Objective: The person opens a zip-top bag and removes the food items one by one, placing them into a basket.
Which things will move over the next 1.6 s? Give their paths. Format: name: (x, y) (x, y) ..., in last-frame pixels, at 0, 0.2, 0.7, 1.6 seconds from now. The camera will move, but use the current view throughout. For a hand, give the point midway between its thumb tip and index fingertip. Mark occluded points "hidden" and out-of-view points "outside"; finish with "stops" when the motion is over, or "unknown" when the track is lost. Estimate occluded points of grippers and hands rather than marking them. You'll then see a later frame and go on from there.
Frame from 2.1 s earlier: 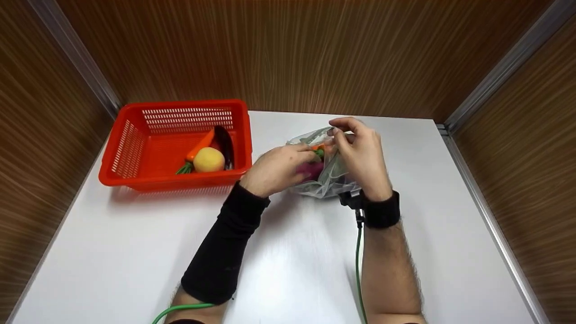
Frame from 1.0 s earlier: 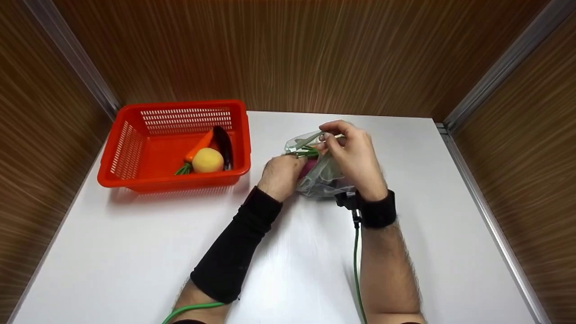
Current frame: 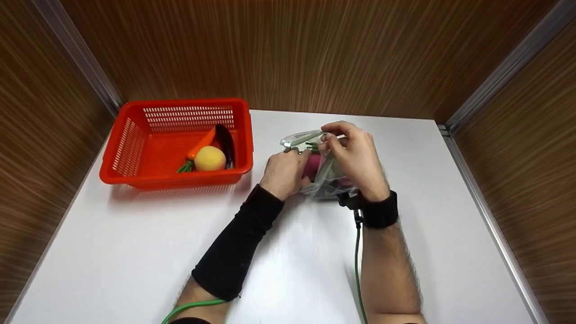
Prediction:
purple sweet potato: (311, 165) (313, 160) (312, 154) (284, 126)
left hand: (311, 166) (313, 162) (315, 146) (279, 121)

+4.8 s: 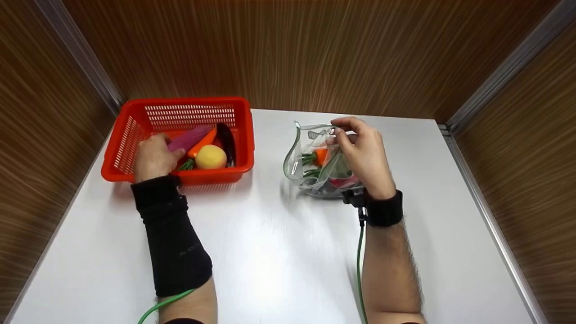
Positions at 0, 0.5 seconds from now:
left hand: (182, 142) (194, 135)

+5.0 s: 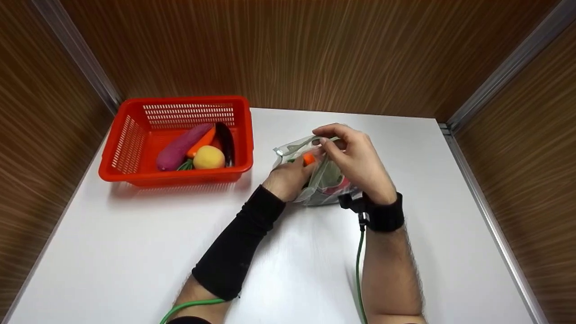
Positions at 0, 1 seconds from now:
clear zip-top bag: (320, 172) (327, 162)
left hand: (317, 166) (306, 149)
right hand: (323, 135) (345, 120)

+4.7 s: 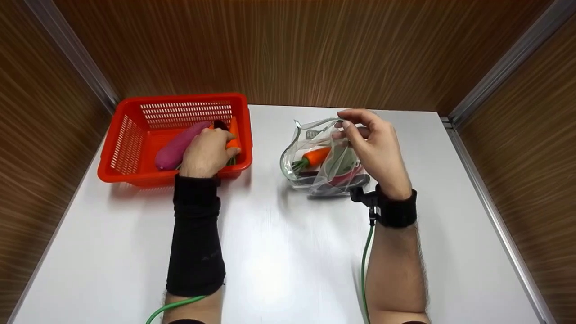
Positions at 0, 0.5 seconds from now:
left hand: (243, 143) (268, 131)

